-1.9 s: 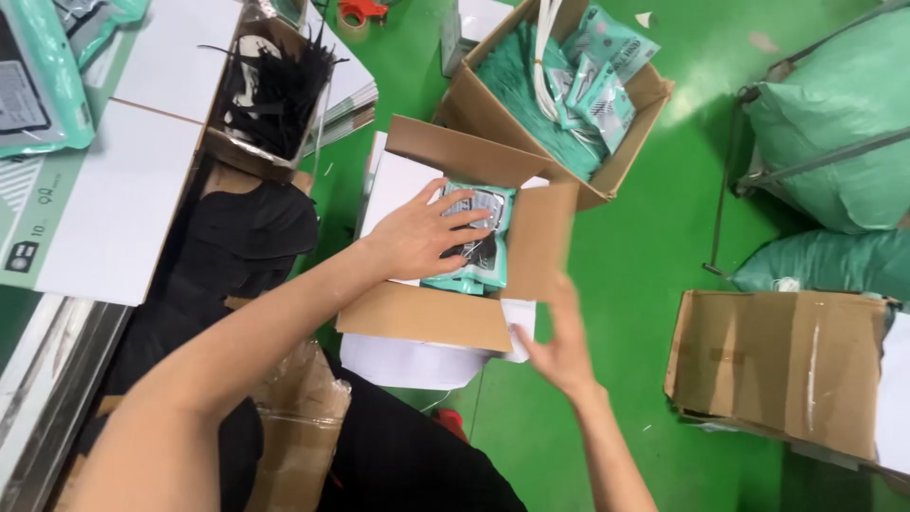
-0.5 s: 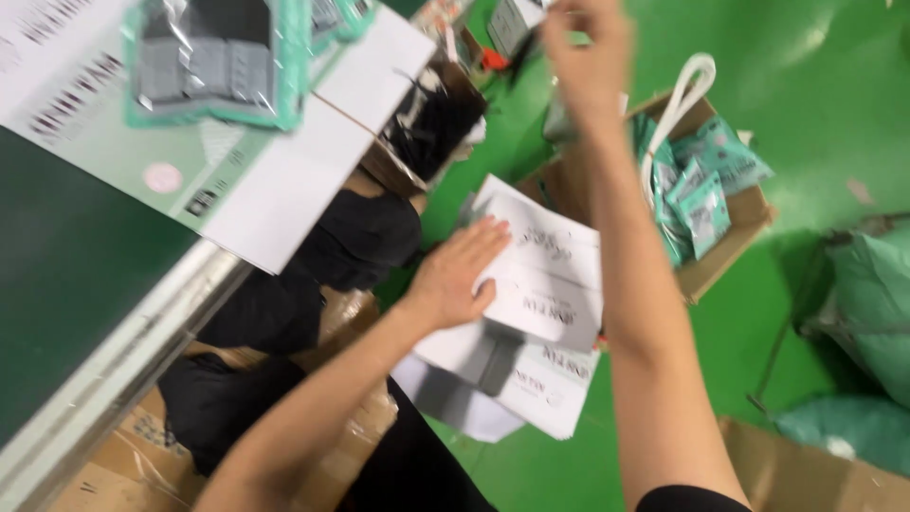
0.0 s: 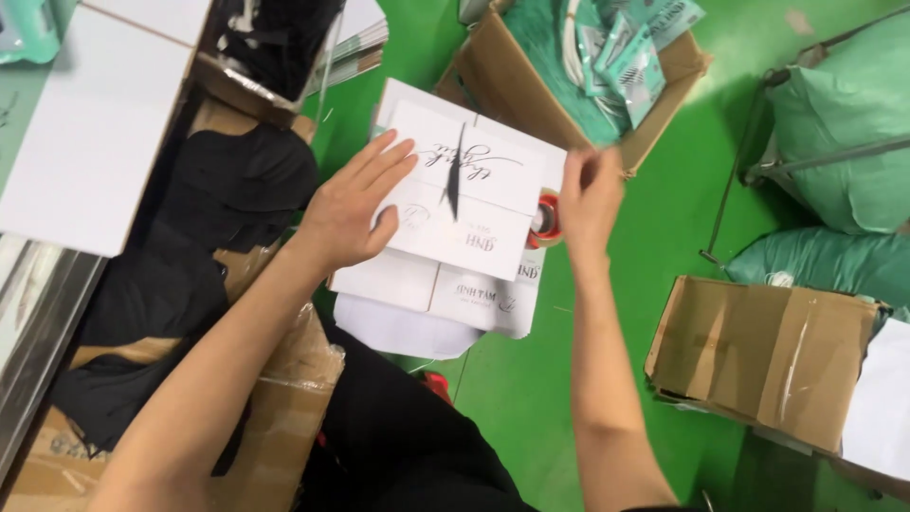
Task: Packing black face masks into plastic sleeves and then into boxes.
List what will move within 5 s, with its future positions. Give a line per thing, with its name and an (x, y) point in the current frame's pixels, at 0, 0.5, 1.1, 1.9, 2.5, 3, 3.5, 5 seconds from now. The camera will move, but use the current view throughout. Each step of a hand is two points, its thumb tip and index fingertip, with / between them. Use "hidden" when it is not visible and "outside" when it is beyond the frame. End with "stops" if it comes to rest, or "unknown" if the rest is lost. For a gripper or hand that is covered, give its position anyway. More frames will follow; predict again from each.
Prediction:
white printed carton: (462, 192) (455, 189) (404, 181) (429, 205) (438, 172) hidden hidden outside
orange tape dispenser: (545, 219) (605, 166) (546, 195) (481, 184) (548, 223) (641, 56) (500, 213) hidden
white printed carton: (448, 289) (448, 289) (448, 289) (448, 289) (448, 289) (448, 289) (466, 176) (523, 193)
left hand: (389, 207)/(412, 158) (385, 207)/(407, 163) (494, 154)/(485, 181) (426, 227)/(372, 112) (376, 177)/(369, 181) outside (394, 148)/(380, 144) (397, 117)/(351, 60)
right hand: (575, 152)/(581, 163) (656, 158)/(628, 155) (596, 194)/(570, 173) (515, 173)/(514, 176) (538, 233)/(577, 236) (688, 71)/(675, 48) (542, 213)/(513, 211) (628, 218)/(633, 184)

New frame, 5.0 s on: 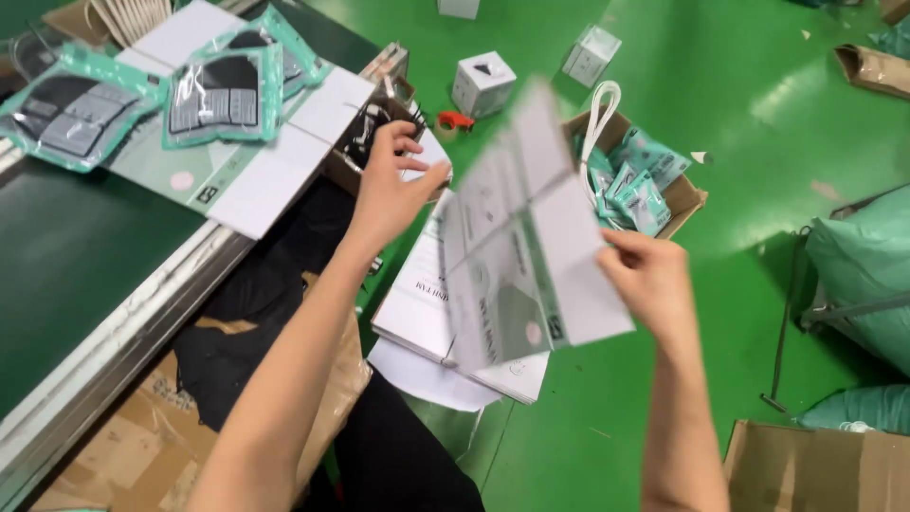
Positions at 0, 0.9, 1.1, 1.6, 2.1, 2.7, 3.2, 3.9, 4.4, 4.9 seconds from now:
orange tape dispenser: hidden hidden hidden hidden (556, 304) (556, 304) (600, 220) (542, 244) (469, 249) (656, 293)
white printed carton: (529, 235) (445, 296) (448, 226) (508, 282) (484, 250) (478, 268) (476, 254) (448, 270) (456, 272) (481, 265)
left hand: (444, 178)/(421, 146) (375, 201)/(368, 191) (380, 198)/(383, 161) (416, 259)/(436, 219) (429, 282)/(451, 267) (438, 294)/(429, 239) (424, 279)/(426, 240) (468, 223)/(467, 238) (400, 272)/(358, 237) (444, 292)/(429, 215)
right hand: (606, 251)/(609, 229) (565, 283)/(557, 263) (539, 301)/(523, 257) (637, 288)/(634, 277) (524, 260)/(544, 224) (561, 274)/(540, 281) (647, 219)/(622, 206) (591, 223)/(573, 225) (486, 220)/(498, 225) (662, 277)/(663, 273)

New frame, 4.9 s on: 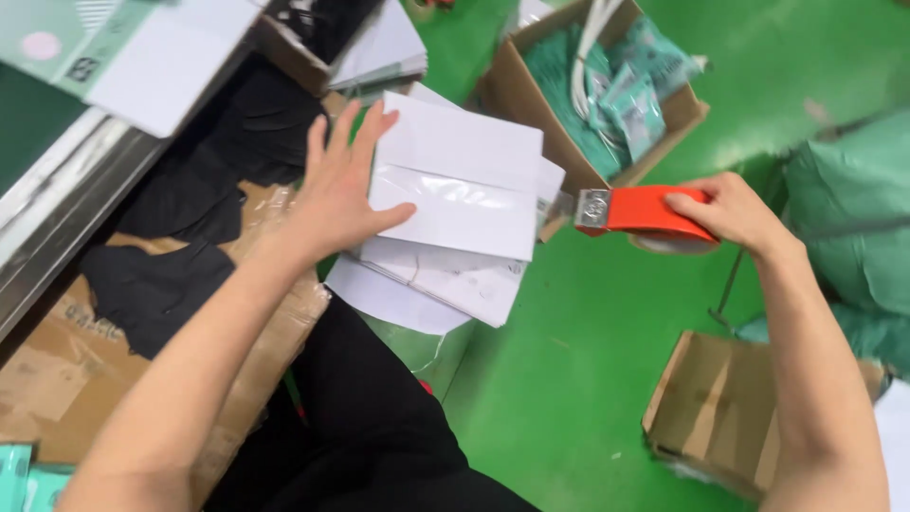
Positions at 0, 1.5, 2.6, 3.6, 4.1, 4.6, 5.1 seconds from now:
orange tape dispenser: (651, 216) (526, 221) stops
white printed carton: (455, 181) (454, 162) (473, 146) stops
stack of black masks: hidden hidden outside (134, 433) (93, 455) (64, 467) outside
left hand: (409, 213)/(387, 113) (388, 210)/(332, 157) outside (161, 450)/(57, 421) (122, 469)/(1, 478) outside outside
right hand: (662, 198)/(661, 193) (541, 232)/(574, 192) (596, 212)/(608, 192) (160, 478)/(82, 393) (151, 460)/(78, 396) (45, 441)/(27, 430) outside

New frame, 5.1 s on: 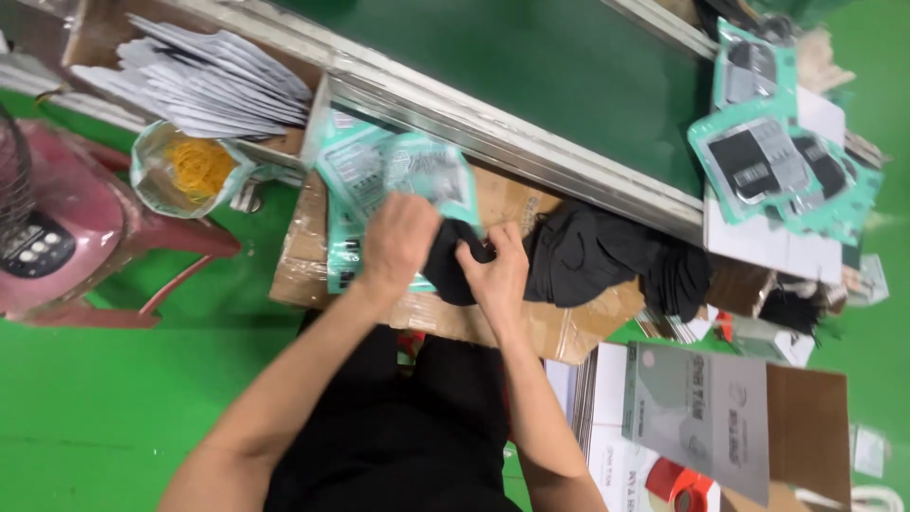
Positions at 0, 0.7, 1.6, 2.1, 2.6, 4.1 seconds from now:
stack of black masks: (458, 260) (545, 250) (562, 333) (686, 273) (860, 103) (806, 157)
teal plastic sleeve: (419, 182) (529, 232) (568, 321) (682, 262) (857, 104) (779, 154)
bunch of teal mask packs: (756, 159) (756, 159) (756, 159) (756, 159) (850, 241) outside
left hand: (438, 223)/(438, 223) (527, 319)/(523, 307) (539, 283)/(543, 267) (678, 245)/(680, 235) (874, 98)/(875, 89) (826, 149)/(822, 137)
right hand: (461, 246)/(474, 235) (546, 314)/(536, 310) (638, 319)/(639, 312) (741, 242)/(742, 237) (875, 234)/(877, 228) outside

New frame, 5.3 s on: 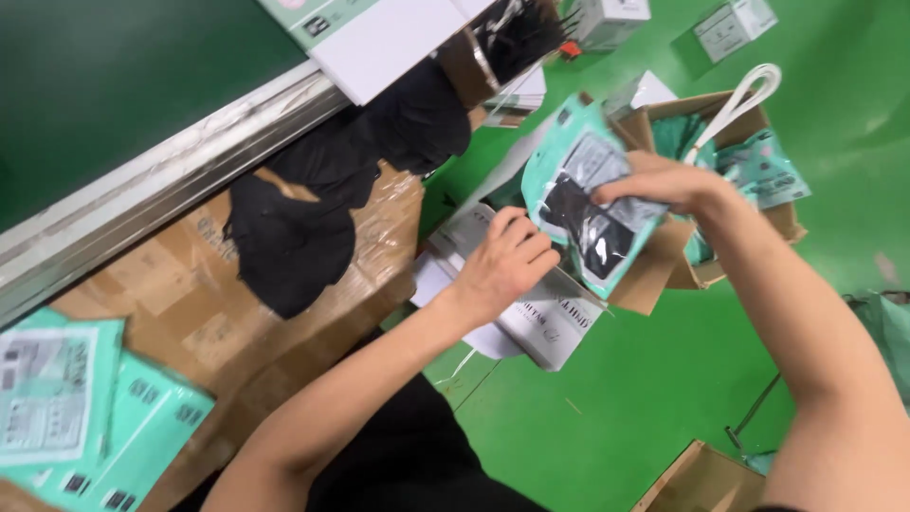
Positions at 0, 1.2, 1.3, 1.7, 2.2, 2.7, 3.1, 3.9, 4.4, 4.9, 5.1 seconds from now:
white printed carton: (569, 249) (494, 291) stops
bunch of teal mask packs: (590, 199) (523, 263) stops
stack of black masks: hidden (140, 415) (105, 416) (127, 418) (154, 392) (32, 439) (45, 421) (76, 462) (33, 451) (67, 427) (64, 500)
teal plastic sleeve: (50, 391) (50, 391) (50, 391) (50, 391) (50, 391) (34, 375) outside (43, 283) (19, 345) (119, 366) (164, 418)
left hand: (542, 261)/(552, 256) (186, 413)/(133, 390) (169, 420)/(132, 403) (169, 408)/(115, 375) (128, 428)/(53, 413) (88, 409)/(81, 394) (49, 436)/(53, 417) outside (87, 427)/(76, 414) (207, 495)/(204, 475) (75, 499)/(41, 471)
right hand: (602, 202)/(593, 193) (285, 243)/(277, 203) (285, 248)/(280, 222) (231, 364)/(186, 324) (220, 356)/(205, 321) (71, 370)/(64, 362) (88, 347)/(79, 346) (120, 371)/(115, 347) (131, 391)/(155, 328) (205, 380)/(196, 363) (220, 405)/(220, 392)

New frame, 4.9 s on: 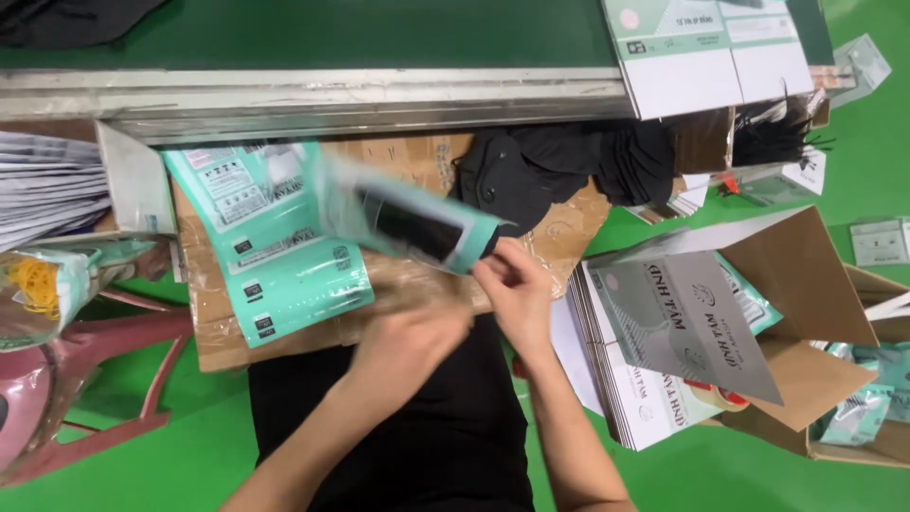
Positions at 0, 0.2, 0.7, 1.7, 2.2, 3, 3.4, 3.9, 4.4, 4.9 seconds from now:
stack of black masks: (419, 228) (470, 266) (492, 298) (660, 285) (744, 279) hidden hidden hidden hidden hidden
teal plastic sleeve: (405, 213) (462, 262) (494, 293) (658, 280) (738, 274) stops
stack of black masks: hidden hidden hidden hidden (360, 5) (437, 234) (437, 219) (343, 199) (384, 211) (409, 204)
teal plastic sleeve: (242, 185) (242, 185) (242, 185) (242, 185) (242, 185) (242, 185) (242, 185) (232, 154) (339, 139) (384, 133)
left hand: (461, 338)/(460, 322) (449, 273)/(453, 239) (446, 260)/(451, 252) (561, 187)/(543, 114) (413, 36)/(429, 10) (434, 262)/(403, 176) (436, 251)/(406, 190) (276, 188)/(278, 181) (351, 212)/(354, 195) (385, 209)/(380, 199)
right hand: (477, 256)/(477, 239) (489, 278)/(502, 267) (561, 259)/(563, 258) unknown

